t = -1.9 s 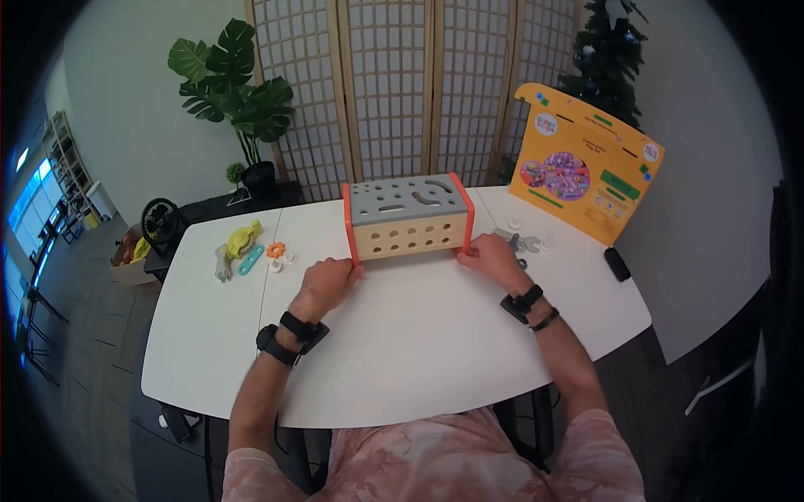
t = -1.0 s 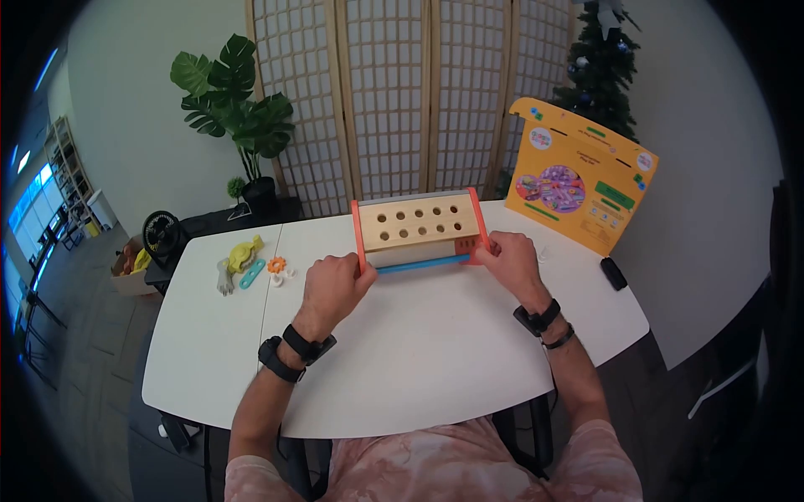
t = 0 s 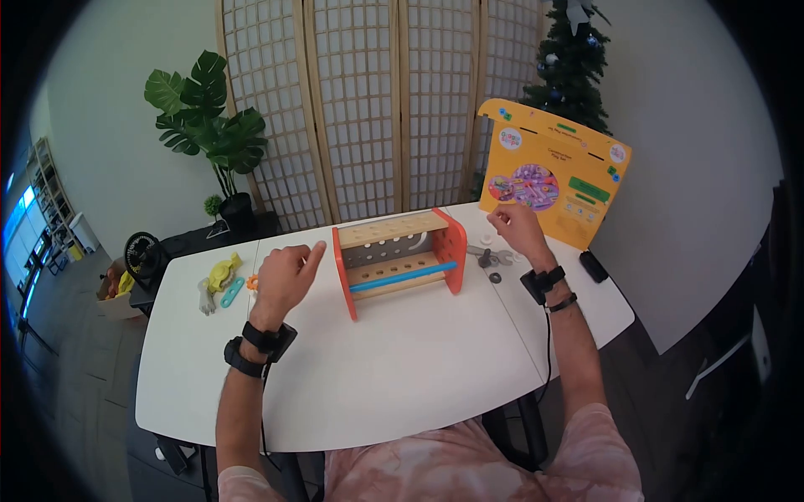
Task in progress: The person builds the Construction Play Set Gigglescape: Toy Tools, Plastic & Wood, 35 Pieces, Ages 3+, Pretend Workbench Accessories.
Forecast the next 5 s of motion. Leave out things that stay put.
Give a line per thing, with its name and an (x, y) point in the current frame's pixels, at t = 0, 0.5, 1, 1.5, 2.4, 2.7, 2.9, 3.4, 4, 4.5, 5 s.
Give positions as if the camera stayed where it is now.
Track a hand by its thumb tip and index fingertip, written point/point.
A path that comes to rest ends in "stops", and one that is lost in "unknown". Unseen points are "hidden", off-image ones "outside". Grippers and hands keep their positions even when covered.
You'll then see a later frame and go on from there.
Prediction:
gray toy wrench: (491, 255) (491, 255) (485, 253) (520, 226) (501, 223) (457, 242) (405, 280) (389, 296) (375, 340) (382, 324) (385, 334)
white plastic nut: (268, 290) (268, 290) (268, 290) (268, 290) (285, 292) (329, 294) (351, 299) (360, 302) (365, 310) (380, 292) (381, 306)
left hand: (323, 244)/(310, 266) (276, 259)/(263, 281) (259, 261)/(249, 280) (234, 282)/(226, 289) (287, 294)/(282, 286) (321, 292)/(323, 276) (342, 300)/(342, 282) (348, 304)/(340, 293) (354, 292)/(357, 303) (275, 279)/(265, 274) (259, 297)/(248, 288)
right hand: (489, 215)/(494, 220) (510, 245)/(505, 238) (492, 252)/(488, 247) (521, 216)/(525, 214) (510, 232)/(517, 221) (480, 244)/(478, 224) (433, 282)/(423, 261) (416, 301)/(404, 280) (381, 349)/(370, 342) (391, 334)/(382, 329) (393, 342)/(385, 340)

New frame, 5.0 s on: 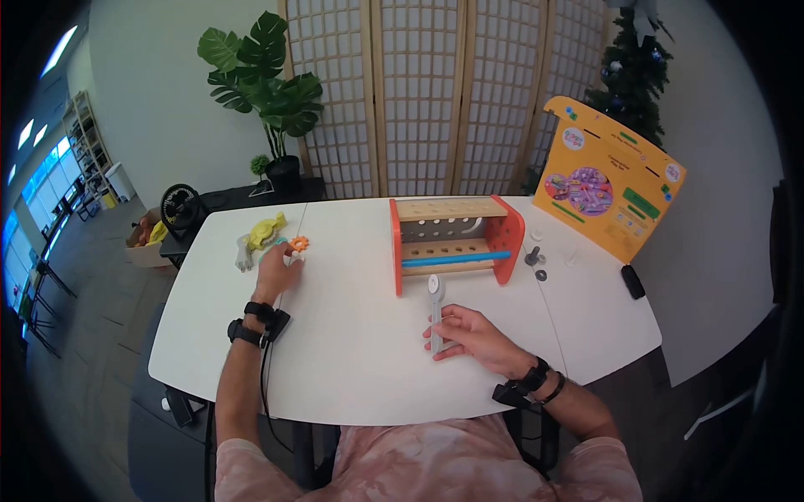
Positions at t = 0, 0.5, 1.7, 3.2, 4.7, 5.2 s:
gray toy wrench: (436, 314) (428, 304) (414, 278) (407, 265) stops
white plastic nut: (433, 285) (426, 277) (414, 251) hidden hidden hidden
white plastic bolt: (289, 260) (352, 250) (384, 246) (382, 244) hidden hidden
left hand: (300, 259)/(290, 250) (356, 255)/(352, 245) (387, 253)/(390, 234) (386, 248)/(385, 232) stops
right hand: (438, 324)/(429, 320) (430, 310)/(421, 310) (414, 284)/(407, 279) (408, 267)/(405, 266) stops

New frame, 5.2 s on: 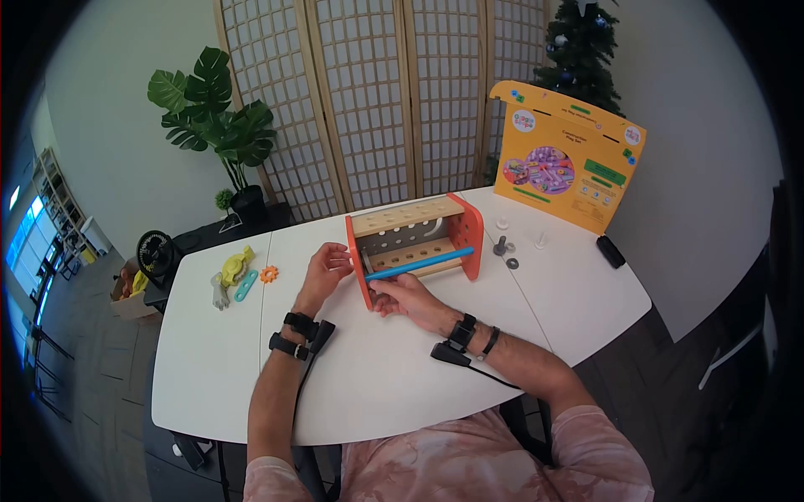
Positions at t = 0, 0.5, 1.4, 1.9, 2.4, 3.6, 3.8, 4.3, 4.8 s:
gray toy wrench: (371, 279) (370, 279) (370, 281) (370, 281) (367, 282) (397, 311) (403, 289) (376, 265) (376, 258)
left hand: (350, 260)/(348, 247) (351, 263)/(349, 253) (350, 257)/(352, 262) (350, 257)/(350, 257) (345, 260)/(346, 257) (362, 256)/(353, 262) (378, 309)/(385, 263) (376, 284)/(388, 268) (372, 261)/(391, 255)
right hand: (374, 280)/(370, 286) (374, 280)/(370, 286) (373, 280)/(370, 286) (373, 281)/(368, 287) (374, 288)/(367, 287) (414, 319)/(407, 317) (416, 308)/(400, 300) (425, 306)/(418, 309) (515, 268)/(514, 267)

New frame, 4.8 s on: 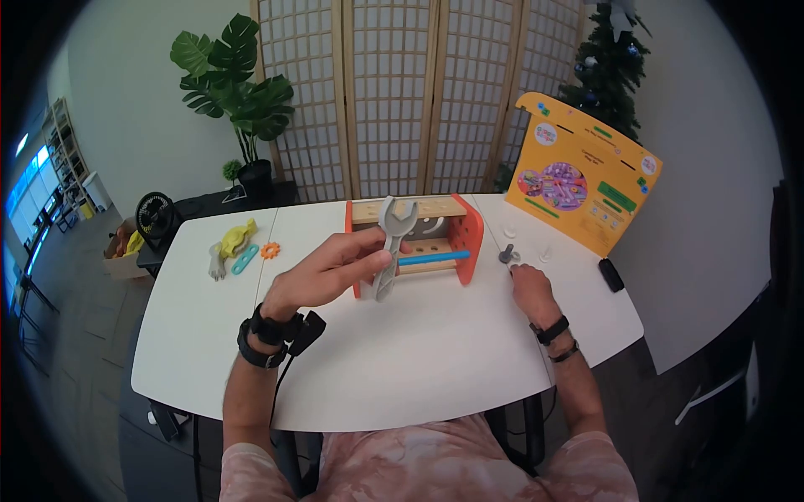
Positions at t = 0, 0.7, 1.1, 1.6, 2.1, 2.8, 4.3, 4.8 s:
gray toy wrench: (391, 247) (398, 249) (415, 254) (418, 255) (419, 256) (444, 280) (424, 255) (415, 251)
dark gray plastic nut: (514, 269) (500, 259) (460, 247) (452, 249) (446, 250) (447, 245) (420, 230) (412, 228)
dark gray plastic bolt: (506, 254) hidden hidden hidden hidden hidden (474, 206) (443, 187)
left hand: (387, 250)/(405, 246) (394, 259)/(401, 254) (404, 268)/(410, 246) (402, 265)/(411, 244) (405, 267)/(416, 246) (440, 285)/(460, 279) (418, 252)/(433, 252) (411, 247)/(423, 249)
right hand: (518, 278)/(516, 277) (494, 264)/(494, 254) (464, 243)/(459, 224) (469, 241)/(457, 230) (468, 242)/(456, 232) (491, 215)/(489, 227) (478, 190)/(473, 192) (441, 181)/(446, 177)

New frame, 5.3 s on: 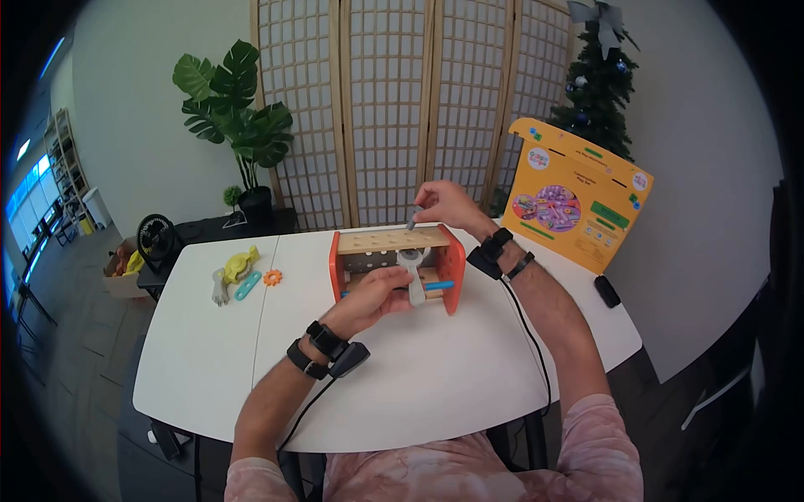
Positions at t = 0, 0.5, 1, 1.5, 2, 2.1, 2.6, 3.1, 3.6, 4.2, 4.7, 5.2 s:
left hand: (409, 271)/(421, 273) (410, 262)/(421, 268) (405, 257)/(412, 259) (406, 248)/(418, 250) (406, 247)/(417, 244) stops
right hand: (414, 216)/(417, 203) (408, 222)/(407, 207) (406, 226)/(403, 210) (407, 225)/(405, 212) (413, 217)/(406, 211) (412, 218)/(405, 211) (394, 219)/(408, 216) (395, 211)/(415, 214) (402, 221)/(413, 222) (398, 221)/(414, 220) stops

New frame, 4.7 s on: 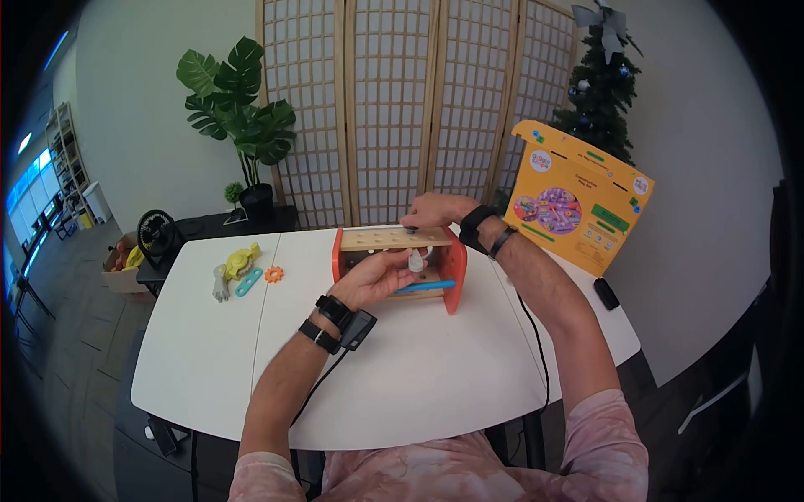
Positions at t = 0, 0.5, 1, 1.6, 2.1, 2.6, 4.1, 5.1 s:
gray toy wrench: (416, 259) (415, 259) (415, 258) (416, 259) (416, 259) (415, 259) (418, 266) (455, 298)
left hand: (408, 245)/(419, 243) (407, 246)/(419, 242) (407, 245)/(419, 243) (407, 246)/(418, 244) (407, 246)/(419, 244) (408, 247)/(419, 244) (412, 252)/(422, 248) (438, 320)/(444, 289)
right hand: (398, 220)/(416, 225) (398, 218)/(414, 220) (399, 220)/(416, 222) (400, 221)/(419, 224) (401, 223)/(415, 229) (401, 223)/(415, 230) (401, 223)/(420, 228) (469, 327)/(466, 314)

